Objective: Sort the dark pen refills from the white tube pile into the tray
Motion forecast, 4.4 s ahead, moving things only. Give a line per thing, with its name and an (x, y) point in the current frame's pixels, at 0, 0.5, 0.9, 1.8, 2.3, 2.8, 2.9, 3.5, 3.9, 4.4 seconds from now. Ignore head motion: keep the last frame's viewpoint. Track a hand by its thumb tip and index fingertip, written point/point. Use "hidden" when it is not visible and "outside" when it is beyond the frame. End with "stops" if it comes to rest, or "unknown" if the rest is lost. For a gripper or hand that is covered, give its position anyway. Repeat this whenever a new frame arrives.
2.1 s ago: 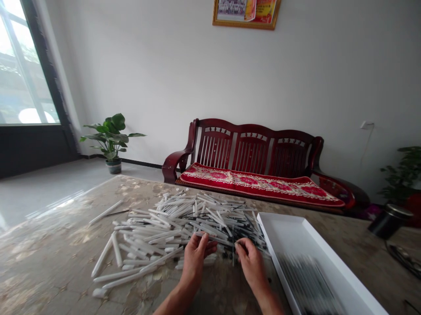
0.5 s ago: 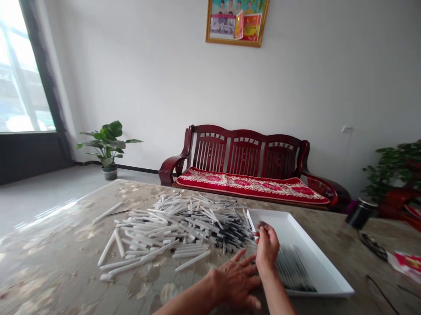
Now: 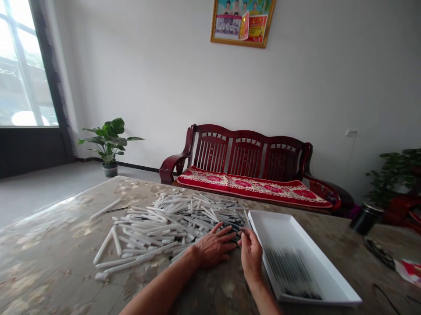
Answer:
left hand: (230, 262)/(242, 248) (189, 285)/(203, 257) (198, 255)/(207, 234) (198, 241)/(201, 240) (199, 243)/(203, 242) (205, 238)/(211, 236) (206, 237)/(212, 236) (213, 239)/(217, 239) (216, 241)/(217, 238) (215, 230)/(216, 235)
right hand: (244, 232)/(241, 229) (233, 248)/(227, 246) (229, 245)/(223, 244) (226, 240)/(219, 245) (226, 237)/(223, 239) (250, 231)/(247, 232) (248, 231)/(245, 233) (231, 234)/(231, 235) (222, 239)/(223, 238) (223, 242)/(225, 238)

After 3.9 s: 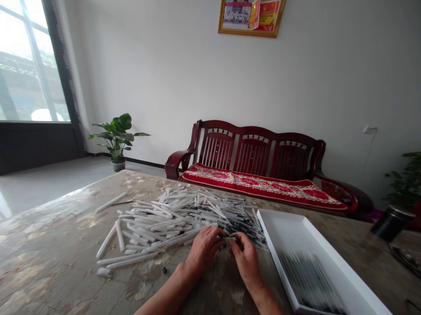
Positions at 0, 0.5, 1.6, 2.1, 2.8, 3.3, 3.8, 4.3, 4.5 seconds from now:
left hand: (223, 240)/(225, 237) (222, 229)/(223, 233) (220, 228)/(216, 230) (221, 229)/(218, 231) (223, 229)/(219, 231) (223, 231)/(218, 232) stops
right hand: (230, 238)/(231, 237) (232, 242)/(233, 237) (239, 235)/(237, 235) (237, 235)/(236, 236) (237, 236)/(236, 235) (236, 236)/(235, 237) (237, 237)/(234, 244) stops

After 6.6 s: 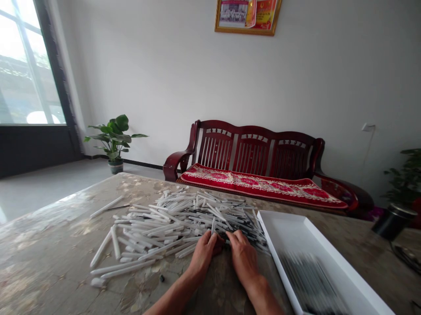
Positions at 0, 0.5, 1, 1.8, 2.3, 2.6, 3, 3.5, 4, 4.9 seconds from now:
translucent white pen barrel: (212, 229) (215, 230) (213, 229) (220, 235) (223, 239) (226, 241) (226, 241) (226, 244) (228, 246) (232, 240)
translucent pen cap: hidden hidden hidden hidden (245, 232) (241, 234) (238, 237) (235, 243) (236, 245) (240, 223)
left hand: (220, 232)/(219, 240) (222, 233)/(221, 241) (221, 232)/(220, 238) (220, 238)/(223, 246) (221, 244)/(226, 240) (223, 246)/(227, 241) (222, 246)/(227, 242) (221, 248)/(227, 244) (221, 249)/(228, 245) (223, 239)/(225, 234)
right hand: (235, 242)/(225, 236) (238, 242)/(229, 239) (236, 242)/(229, 240) (243, 242)/(234, 242) (247, 230)/(245, 228) (243, 231)/(241, 231) (241, 233)/(239, 233) (237, 238)/(236, 241) (238, 238)/(240, 243) (233, 237)/(231, 238)

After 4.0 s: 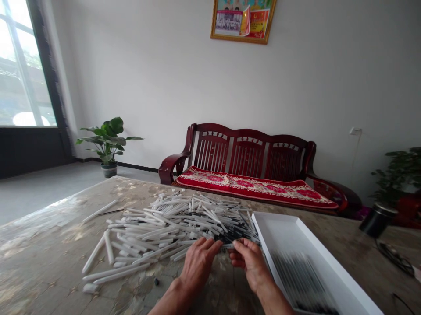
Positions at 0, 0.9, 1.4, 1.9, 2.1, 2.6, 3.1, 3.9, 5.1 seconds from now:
translucent white pen barrel: (222, 248) (227, 241) (313, 246) (328, 279) (327, 282) hidden hidden hidden hidden
translucent white pen barrel: hidden hidden hidden hidden hidden hidden (199, 237) (209, 233) (207, 238)
translucent pen cap: (230, 246) (234, 224) (311, 229) hidden hidden hidden hidden hidden hidden
left hand: (215, 250)/(222, 246) (217, 240)/(220, 235) (211, 237)/(213, 234) unknown
right hand: (232, 239)/(234, 244) (227, 239)/(225, 240) (305, 243)/(307, 249) (321, 272)/(323, 275) (321, 271)/(321, 275) (282, 246)/(278, 247) (213, 242)/(208, 237) (244, 239)/(240, 236) (246, 240)/(242, 239)

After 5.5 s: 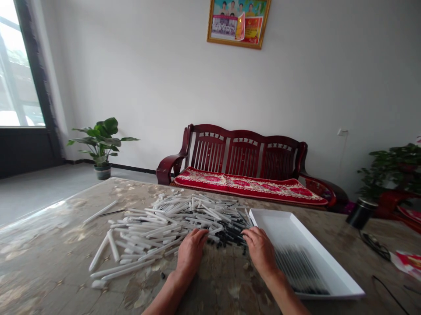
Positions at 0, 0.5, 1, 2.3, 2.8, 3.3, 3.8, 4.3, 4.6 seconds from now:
left hand: (205, 236)/(209, 234) (206, 237)/(211, 235) (207, 238)/(212, 236) (217, 235)/(217, 234) (206, 229)/(202, 231) (210, 230)/(206, 232) (214, 231)/(210, 232) (216, 232)/(212, 234) (218, 233)/(213, 234)
right hand: (246, 236)/(241, 234) (248, 236)/(243, 235) (249, 237)/(243, 236) (225, 235)/(224, 234) (249, 252)/(242, 249) (230, 236)/(230, 237) (224, 239)/(225, 238) stops

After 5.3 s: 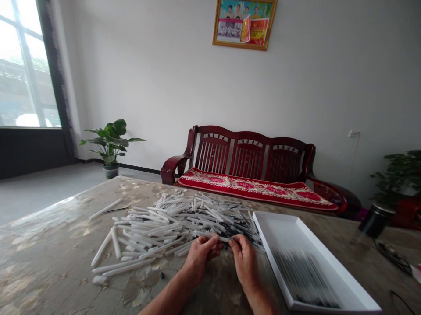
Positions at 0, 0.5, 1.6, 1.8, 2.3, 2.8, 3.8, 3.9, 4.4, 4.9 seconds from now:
translucent white pen barrel: (212, 236) (214, 237) (212, 237) (212, 236) (213, 237) (213, 237) (216, 240) (217, 240) (220, 244) (216, 261)
left hand: (220, 235)/(217, 238) (221, 236)/(218, 238) (219, 235)/(217, 239) (218, 234)/(216, 238) (220, 235)/(216, 236) (220, 236)/(216, 237) (222, 237)/(219, 240) (223, 238)/(219, 240) (225, 240)/(226, 244) (222, 239)/(222, 253)
right hand: (230, 238)/(230, 244) (234, 237)/(231, 247) (229, 240)/(227, 238) (229, 239)/(228, 234) (230, 240)/(228, 240) (230, 239)/(228, 242) (231, 238)/(231, 252) (232, 237)/(232, 253) (237, 236)/(236, 248) (233, 238)/(230, 248)

